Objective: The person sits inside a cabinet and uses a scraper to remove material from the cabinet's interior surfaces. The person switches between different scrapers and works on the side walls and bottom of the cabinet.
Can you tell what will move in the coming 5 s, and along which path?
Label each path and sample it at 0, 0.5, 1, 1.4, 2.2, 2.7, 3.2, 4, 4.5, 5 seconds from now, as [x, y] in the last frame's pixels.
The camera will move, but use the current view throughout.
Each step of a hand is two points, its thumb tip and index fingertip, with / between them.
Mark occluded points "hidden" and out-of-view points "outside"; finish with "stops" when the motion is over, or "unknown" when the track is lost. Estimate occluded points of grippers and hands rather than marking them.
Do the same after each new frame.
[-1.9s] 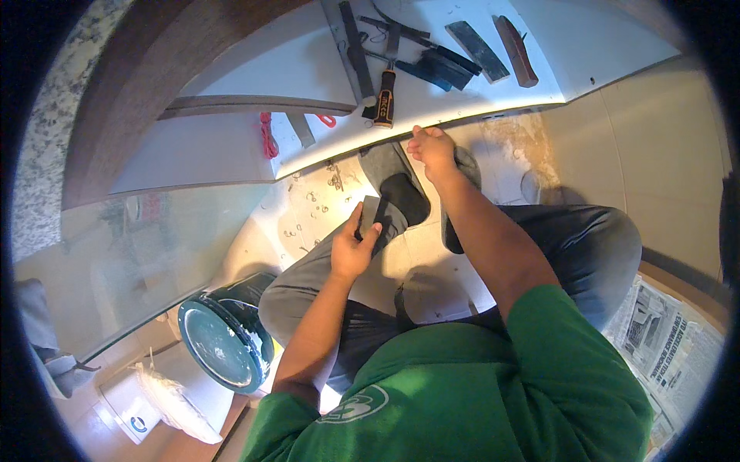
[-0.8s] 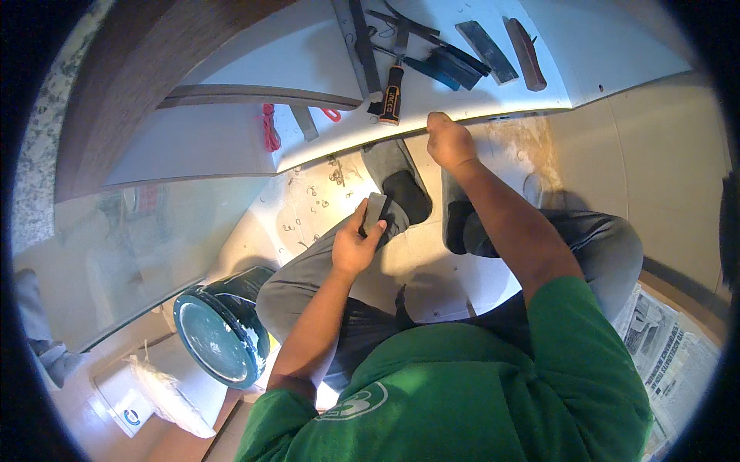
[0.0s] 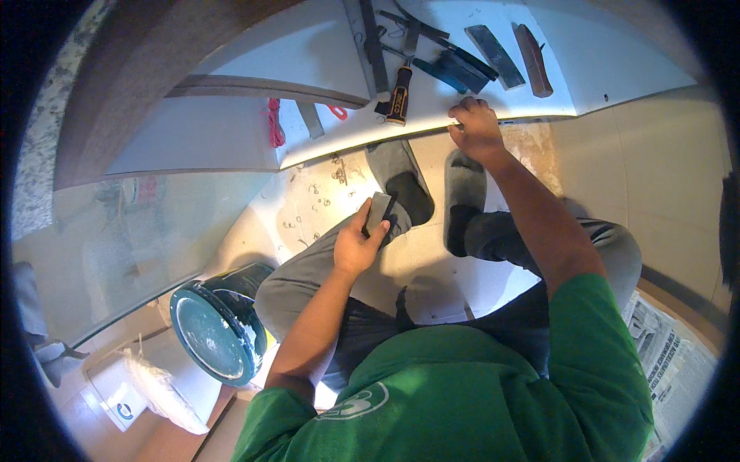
chisel with black and yellow handle: [402, 82] [402, 82] [402, 82] [404, 78] [436, 68] [501, 57] stops
long flat metal file: [375, 47] [375, 47] [375, 47] [375, 47] [375, 47] [375, 47] [375, 47] [369, 57] [364, 60] [371, 55]
right hand: [454, 128]/[453, 114] [446, 131]/[451, 112] [456, 93]/[454, 88] [392, 94]/[409, 94] [427, 85]/[439, 84] [506, 67]/[515, 69] [512, 48]/[522, 41] [385, 87]/[389, 88] [377, 88]/[389, 84] [428, 68]/[433, 66]

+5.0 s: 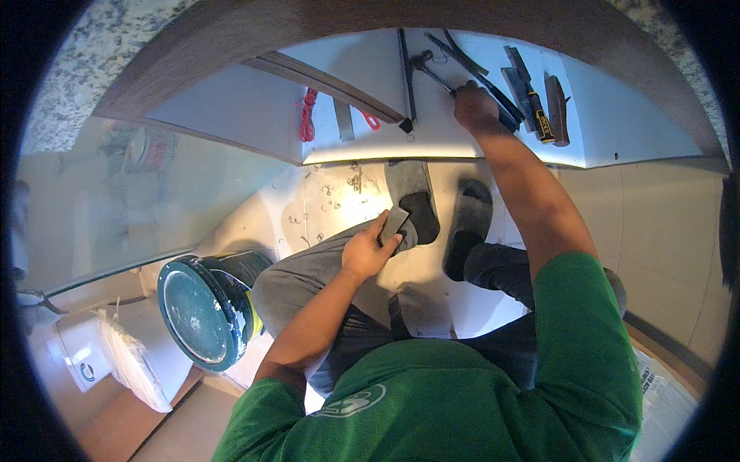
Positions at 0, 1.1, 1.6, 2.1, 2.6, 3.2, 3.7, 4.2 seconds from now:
flat gray scraper blade: [393, 225] [397, 223] [396, 220] [396, 220] [397, 220] [385, 230] [405, 266] [426, 278]
claw hammer with teal handle: [451, 90] [539, 148] [509, 180] [491, 170] [497, 204] [498, 291] [525, 281] [556, 258]
left hand: [399, 239]/[384, 211] [403, 236]/[388, 209] [402, 236]/[388, 207] [401, 236]/[389, 208] [402, 235]/[388, 207] [397, 246]/[383, 219] [414, 281]/[398, 251] [433, 297]/[417, 262]
right hand: [461, 99]/[465, 98] [547, 147]/[558, 141] [513, 173]/[525, 164] [495, 167]/[508, 156] [503, 197]/[520, 193] [484, 274]/[494, 259] [499, 257]/[510, 237] [524, 239]/[535, 219]

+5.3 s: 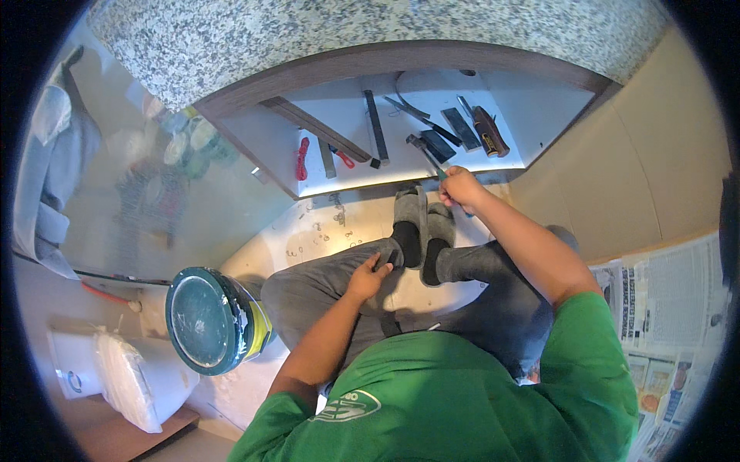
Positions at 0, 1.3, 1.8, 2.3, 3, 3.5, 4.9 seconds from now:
claw hammer with teal handle: [438, 170] [398, 138] stops
right hand: [439, 184]/[438, 181] [399, 159]/[399, 141] [467, 196]/[477, 201] [481, 192]/[483, 199] [465, 230]/[466, 211] [465, 228]/[466, 213] [457, 219]/[457, 201]

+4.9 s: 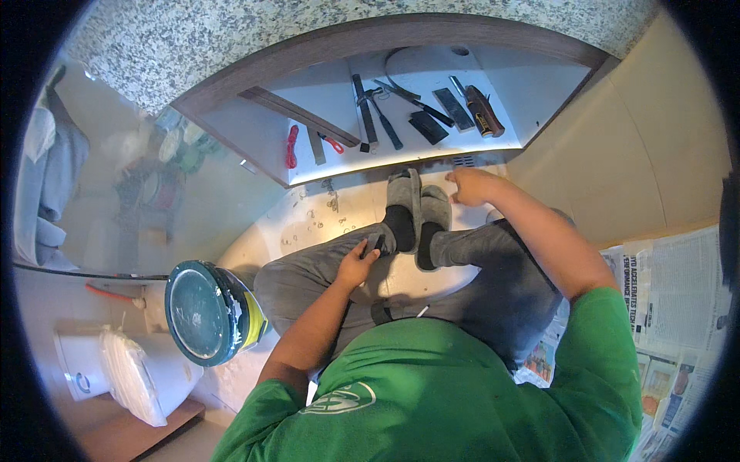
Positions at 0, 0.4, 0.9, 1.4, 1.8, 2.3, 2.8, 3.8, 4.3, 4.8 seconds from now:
flat gray scraper blade: [369, 246] [371, 247] [372, 246] [374, 240] [365, 242] [367, 221] [393, 193] [411, 171] stops
left hand: [378, 252]/[364, 242] [378, 254]/[364, 243] [378, 251]/[366, 242] [373, 245]/[371, 242] [355, 230]/[373, 238] [374, 232]/[358, 215] [395, 204]/[386, 180] [407, 182]/[408, 160] stops
right hand: [451, 203]/[452, 184] [437, 181]/[440, 153] [428, 173]/[425, 155] [428, 170]/[434, 175] [425, 193]/[427, 197] [364, 218]/[367, 225] [400, 181]/[393, 183] [413, 168]/[406, 170] stops

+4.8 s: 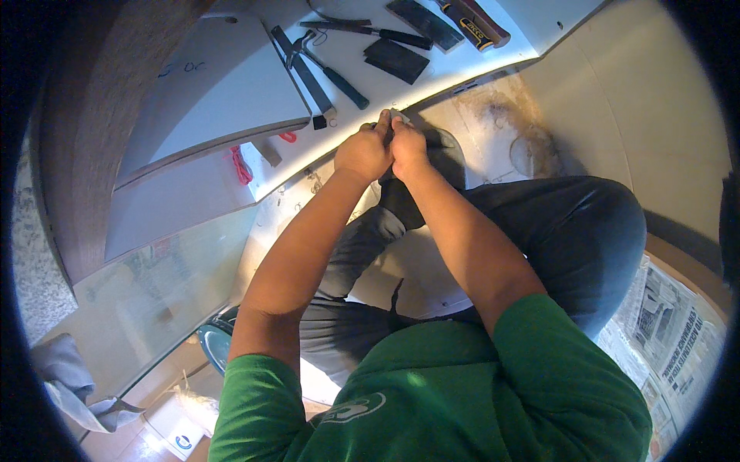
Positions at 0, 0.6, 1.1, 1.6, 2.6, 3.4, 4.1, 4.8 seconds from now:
flat gray scraper blade: [393, 121] [391, 118] [387, 117] [393, 119] [391, 109] [402, 114] [406, 112] [409, 99]
left hand: [393, 142]/[384, 112] [393, 138]/[383, 109] [393, 133]/[381, 106] [398, 140]/[385, 109] [399, 124]/[384, 100] [410, 132]/[395, 104] [415, 130]/[400, 100] [416, 117]/[401, 91]
right hand: [397, 116]/[387, 118] [387, 117]/[386, 114] [386, 109]/[381, 112] [397, 115]/[386, 118] [394, 102]/[388, 106] [405, 108]/[399, 108] [410, 107]/[404, 109] [410, 96]/[407, 99]

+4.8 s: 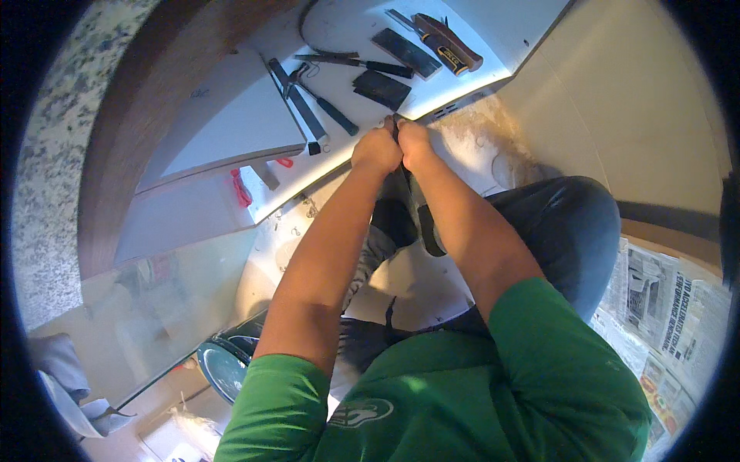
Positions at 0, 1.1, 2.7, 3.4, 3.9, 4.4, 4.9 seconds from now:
flat gray scraper blade: [395, 125] [405, 132] [419, 131] [419, 117] [425, 123] stops
left hand: [403, 141]/[388, 117] [411, 146]/[398, 123] [420, 142]/[409, 122] [424, 130]/[410, 112] [430, 143]/[416, 115] [436, 137]/[429, 114] [433, 136]/[426, 113]
right hand: [396, 123]/[394, 126] [412, 124]/[403, 128] [422, 126]/[415, 124] [423, 111]/[416, 114] [432, 115]/[425, 117] stops

